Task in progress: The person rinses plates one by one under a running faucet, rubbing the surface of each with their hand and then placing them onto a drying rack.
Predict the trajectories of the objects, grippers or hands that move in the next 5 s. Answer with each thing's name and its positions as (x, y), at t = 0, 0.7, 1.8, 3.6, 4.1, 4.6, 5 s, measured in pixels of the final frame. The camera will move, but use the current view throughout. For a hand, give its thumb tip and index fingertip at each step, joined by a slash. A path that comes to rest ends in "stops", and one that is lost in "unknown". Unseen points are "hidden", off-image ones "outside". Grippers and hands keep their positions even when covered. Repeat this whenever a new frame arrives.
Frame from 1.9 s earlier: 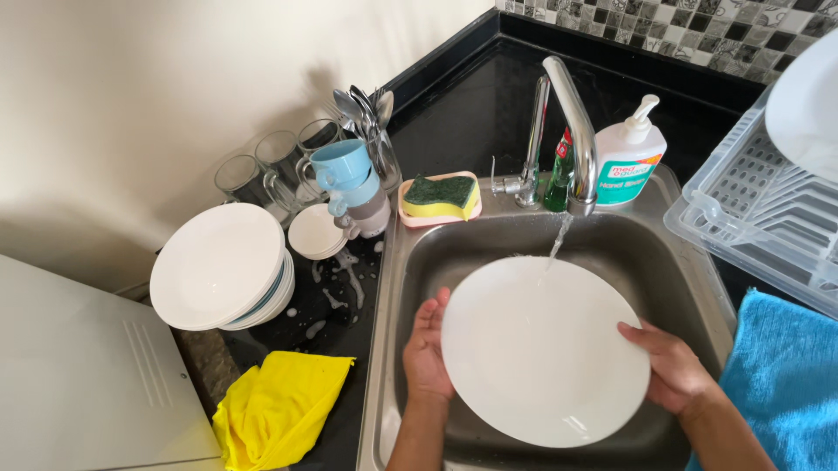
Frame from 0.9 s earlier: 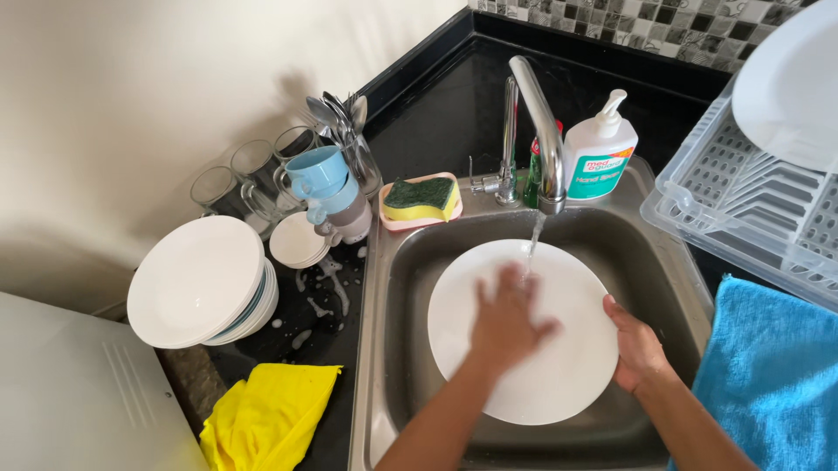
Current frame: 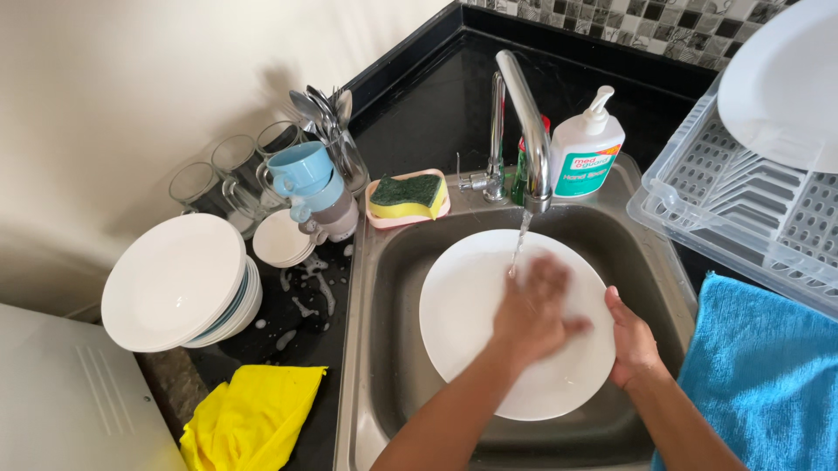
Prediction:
large white plate: (517, 324) (521, 312) (513, 300) hidden hidden (783, 93) (783, 93)
large white plate: hidden (458, 376) (458, 376) (505, 325) stops
left hand: (590, 320)/(566, 272) (445, 310)/(417, 276) (435, 295)/(421, 272) (454, 321)/(425, 305) (454, 320)/(424, 306) (452, 320)/(424, 307) (447, 304)/(432, 308)
right hand: (610, 292)/(591, 305) (613, 291)/(594, 303) (569, 295)/(561, 287) unknown

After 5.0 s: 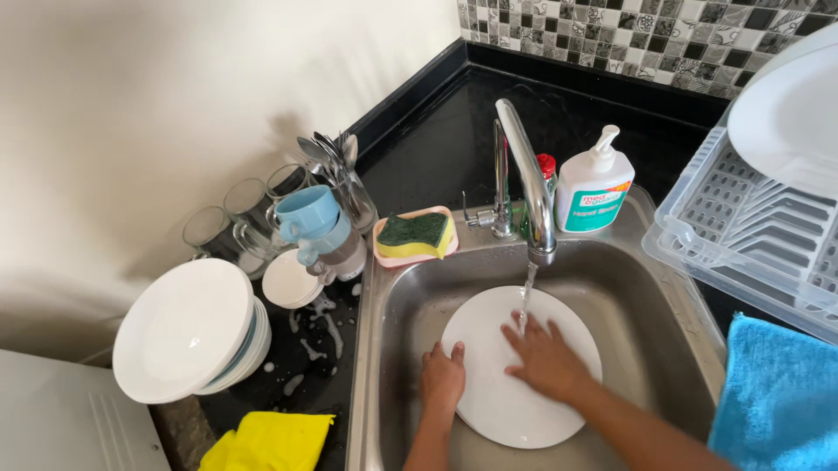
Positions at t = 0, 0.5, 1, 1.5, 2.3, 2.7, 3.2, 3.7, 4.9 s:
large white plate: (521, 366) (528, 368) (528, 371) (527, 373) (528, 367) (526, 371) (525, 365) (516, 391) (524, 342)
left hand: (459, 343)/(443, 347) (459, 333)/(448, 347) (477, 356)/(439, 343) (472, 355)/(440, 342) (532, 351)/(490, 314) (565, 356)/(531, 312) (619, 435)/(611, 375) (529, 360)/(494, 312) (510, 441)/(535, 406)
right hand: (505, 370)/(501, 328) (475, 398)/(468, 363) (511, 348)/(504, 323) (577, 327)/(585, 320) (601, 308)/(597, 337) (598, 320)/(595, 342) (605, 318)/(599, 331) (584, 326)/(581, 346) (616, 316)/(599, 334)

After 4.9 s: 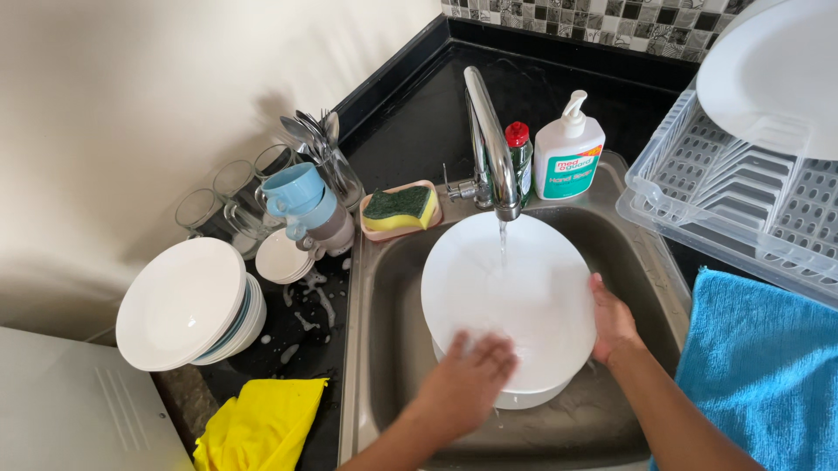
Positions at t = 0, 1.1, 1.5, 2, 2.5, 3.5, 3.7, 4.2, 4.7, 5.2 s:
large white plate: (509, 304) (533, 288) (530, 289) (481, 298) (511, 306) (501, 309) (500, 301) (515, 347) (520, 338) (513, 322)
left hand: (493, 391)/(516, 358) (440, 300)/(449, 291) (429, 305)/(441, 293) (398, 323)/(400, 314) (426, 325)/(437, 313) (428, 324)/(434, 315) (431, 326)/(436, 321) (491, 445)/(498, 401) (571, 337)/(555, 289) (589, 346)/(579, 290)
right hand: (594, 274)/(579, 294) (635, 267)/(611, 271) (612, 270)/(594, 272) (573, 249)/(574, 221) (500, 291)/(488, 241) (510, 319)/(499, 277) (565, 265)/(576, 233) (585, 297)/(569, 283) (592, 288)/(580, 301) (596, 285)/(575, 292)

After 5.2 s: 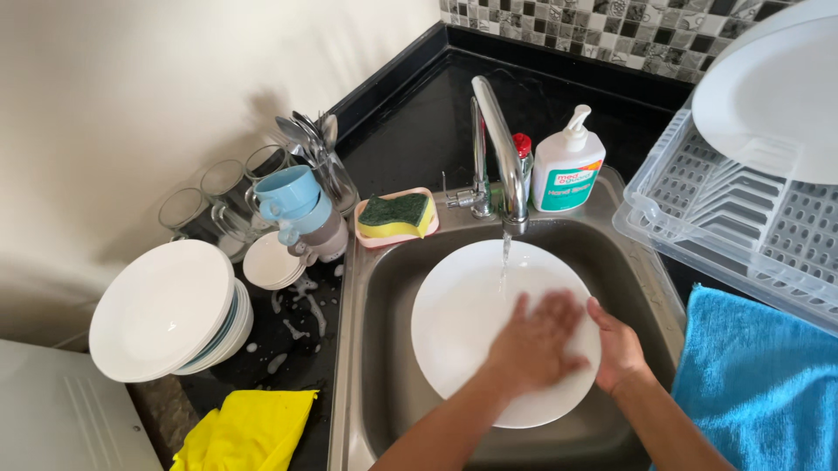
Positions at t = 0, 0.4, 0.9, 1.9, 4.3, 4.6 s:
large white plate: (507, 334) (516, 320) (523, 314) (578, 288) (762, 104) (762, 104)
large white plate: (479, 434) (479, 434) (479, 434) (479, 434) (482, 349) (493, 348)
left hand: (584, 360)/(574, 303) (464, 394)/(475, 357) (460, 400)/(442, 332) (505, 334)/(506, 332) (441, 313)/(446, 320) (438, 311)/(436, 311)
right hand: (590, 299)/(568, 305) (598, 302)/(578, 310) (604, 291)/(588, 277) (620, 257)/(606, 219) unknown

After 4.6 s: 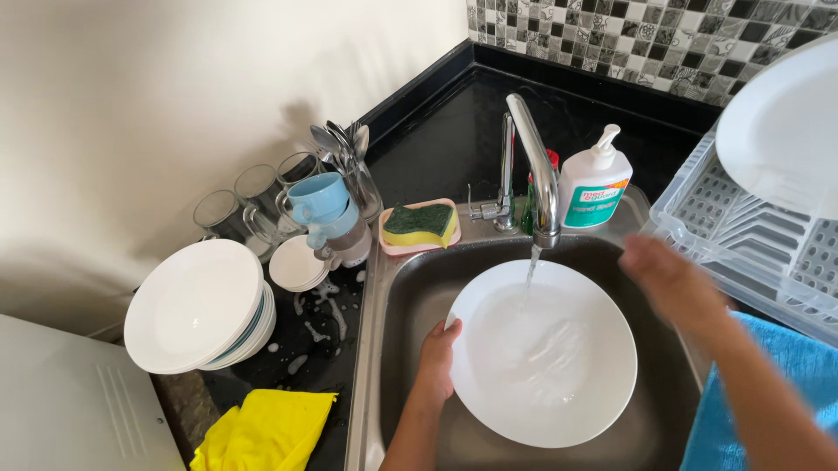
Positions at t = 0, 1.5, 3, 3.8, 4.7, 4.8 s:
large white plate: (541, 353) (547, 356) (537, 348) (557, 336) (564, 329) (562, 329)
left hand: (460, 322)/(455, 321) (590, 363)/(577, 309) (601, 376)/(594, 328) (505, 425)/(529, 399) (460, 325)/(462, 326) (455, 323)/(459, 323)
right hand: (641, 242)/(634, 237) (602, 309)/(580, 339) (602, 310)/(586, 330) (607, 310)/(584, 324) (636, 302)/(630, 309) (631, 301)/(631, 295)

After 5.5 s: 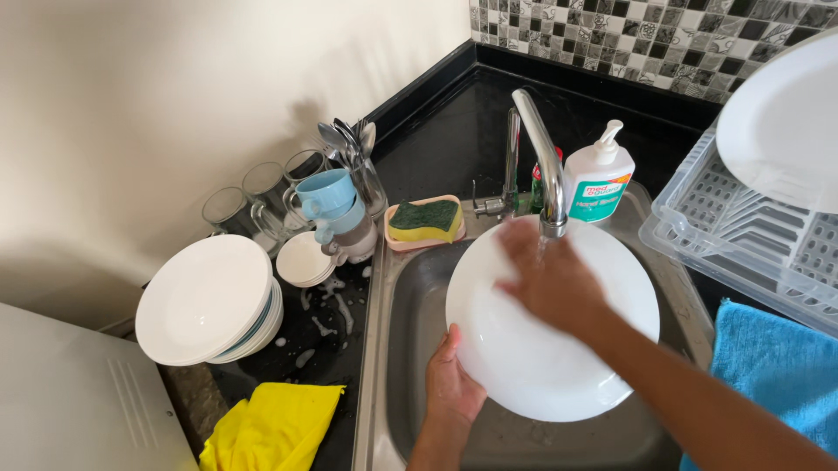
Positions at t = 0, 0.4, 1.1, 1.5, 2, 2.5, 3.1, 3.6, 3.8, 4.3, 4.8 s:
large white plate: (553, 318) (541, 309) (543, 335) (550, 343) (543, 347) (550, 388) (531, 368) (528, 360) (532, 360) (527, 361) (540, 334)
left hand: (456, 324)/(466, 314) (451, 319)/(459, 311) (463, 334)/(471, 326) (470, 337)/(479, 329) (466, 342)/(471, 335) (531, 458)/(532, 443) (543, 343)/(505, 298) (567, 340)/(540, 295) (571, 361)/(561, 314) (569, 316)/(542, 275) (497, 415)/(520, 374)
right hand: (501, 290)/(505, 235) (511, 319)/(505, 270) (527, 384)/(508, 339) (482, 372)/(469, 323) (492, 343)/(484, 295) (610, 317)/(582, 325) (610, 321)/(593, 328) (611, 317)/(591, 326) (617, 318)/(596, 332) (612, 317)/(594, 335) (630, 318)/(609, 330)

